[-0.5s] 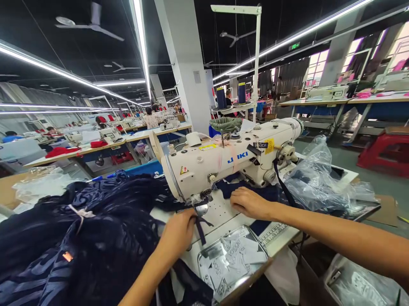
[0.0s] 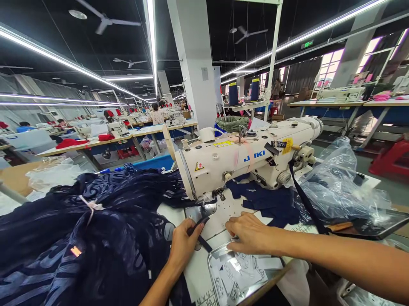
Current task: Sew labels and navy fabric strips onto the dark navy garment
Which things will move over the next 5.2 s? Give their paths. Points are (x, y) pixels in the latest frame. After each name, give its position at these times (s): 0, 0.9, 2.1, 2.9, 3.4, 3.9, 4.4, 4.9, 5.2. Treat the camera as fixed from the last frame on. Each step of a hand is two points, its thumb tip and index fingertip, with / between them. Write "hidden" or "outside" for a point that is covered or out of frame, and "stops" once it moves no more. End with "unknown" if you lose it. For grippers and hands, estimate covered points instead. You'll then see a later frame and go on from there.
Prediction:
dark navy garment with straps: (197, 231) (193, 243) hidden (204, 226) stops
short navy fabric strip: hidden hidden (233, 192) (219, 218) (215, 219) (212, 220) (209, 222) stops
right hand: (230, 246)/(233, 240) (199, 222)/(202, 225) (225, 198)/(226, 194) (222, 214)/(220, 217) (216, 223)/(217, 224) (215, 219)/(213, 223) (211, 216)/(211, 223) (210, 217)/(209, 224) (213, 226)/(208, 231)

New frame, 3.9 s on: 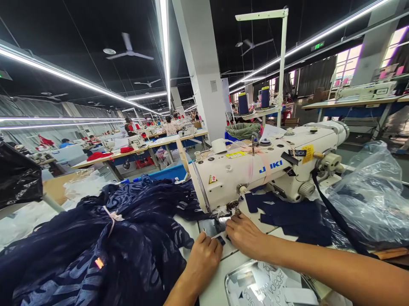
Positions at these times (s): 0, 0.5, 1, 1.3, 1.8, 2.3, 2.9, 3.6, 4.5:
dark navy garment with straps: (219, 241) (219, 238) (220, 239) (219, 238) (219, 232) (219, 227) (218, 226) (210, 232) (211, 224)
short navy fabric strip: (228, 235) (225, 237) (225, 239) (224, 238) (223, 233) (223, 229) (224, 226) (219, 229) (218, 226)
left hand: (217, 243)/(218, 251) (219, 244)/(223, 243) (219, 245)/(221, 246) (220, 244)/(220, 251) (218, 251)/(224, 255) (217, 243)/(227, 243) (218, 236)/(226, 239) (201, 236)/(211, 234) (211, 242)/(221, 234)
right hand: (232, 233)/(230, 238) (227, 231)/(227, 238) (226, 232)/(225, 239) (230, 242)/(224, 247) (232, 232)/(224, 236) (232, 227)/(222, 230) (231, 224)/(219, 226) (230, 237)/(222, 231) (230, 232)/(221, 234)

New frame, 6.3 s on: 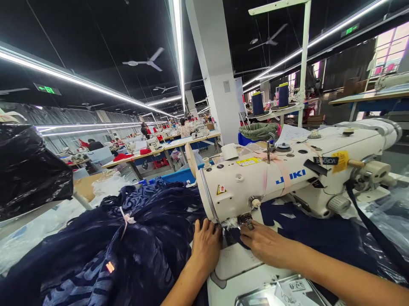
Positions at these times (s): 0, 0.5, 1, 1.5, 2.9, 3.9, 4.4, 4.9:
left hand: (216, 237)/(220, 231) (217, 237)/(221, 230) (215, 236)/(222, 232) (216, 238)/(223, 231) (211, 232)/(218, 229) (220, 238)/(226, 232) (224, 228)/(226, 228) (222, 231)/(222, 235)

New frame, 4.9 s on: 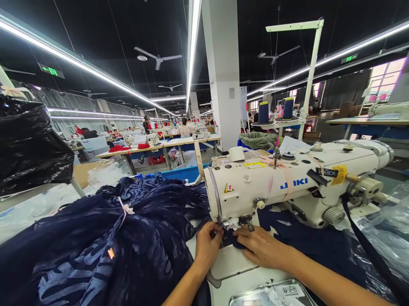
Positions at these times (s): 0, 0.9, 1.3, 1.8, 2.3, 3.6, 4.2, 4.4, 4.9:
dark navy garment with straps: (224, 236) (223, 238) (224, 240) (222, 241) (223, 235) (221, 235) (218, 229) (218, 230) (218, 234)
left hand: (221, 231)/(220, 235) (222, 232)/(218, 235) (221, 235)/(219, 236) (219, 236)/(217, 237) (220, 232)/(216, 234) (219, 238)/(218, 240) (212, 228)/(212, 226) (212, 227)/(211, 223) (215, 227)/(211, 220)
right hand: (246, 249)/(238, 247) (240, 254)/(232, 246) (232, 249)/(220, 233) (224, 249)/(217, 236) (220, 237)/(218, 234) (224, 230)/(225, 238) (225, 230)/(225, 236) stops

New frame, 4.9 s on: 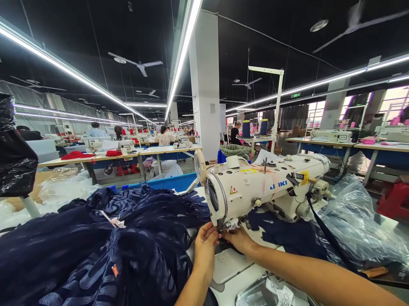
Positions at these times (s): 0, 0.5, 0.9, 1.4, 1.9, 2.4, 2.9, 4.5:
dark navy garment with straps: (218, 240) (219, 239) (219, 240) (220, 237) (217, 238) (220, 240) (221, 240) (206, 232)
short navy fabric strip: (225, 244) (225, 242) (225, 243) (223, 241) (224, 241) (227, 243) (230, 243) (233, 241)
left hand: (217, 231)/(211, 226) (221, 231)/(217, 229) (221, 230)/(218, 232) (219, 232)/(218, 231) (216, 232)/(216, 231) (220, 232)/(220, 231) (213, 239)/(221, 242) (200, 212)/(199, 220)
right hand: (224, 236)/(224, 240) (225, 235)/(223, 237) (227, 238)/(227, 245) (229, 247)/(228, 253) (233, 243)/(233, 250) (241, 249)/(228, 245) (238, 243)/(230, 242) (250, 238)/(249, 244)

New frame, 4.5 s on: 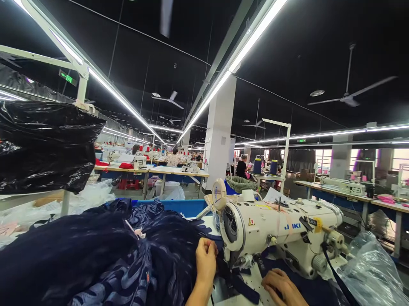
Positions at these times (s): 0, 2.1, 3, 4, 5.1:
dark navy garment with straps: (220, 262) (223, 267) (223, 267) (223, 267) (233, 275)
short navy fabric strip: (245, 289) (245, 289) (245, 289) (245, 289) (237, 282)
left hand: (217, 238)/(213, 247) outside outside (255, 302)/outside (238, 268)/(234, 268)
right hand: (264, 283)/(263, 293) (260, 281)/(258, 294) (258, 284)/(264, 293) (255, 298)/outside unknown

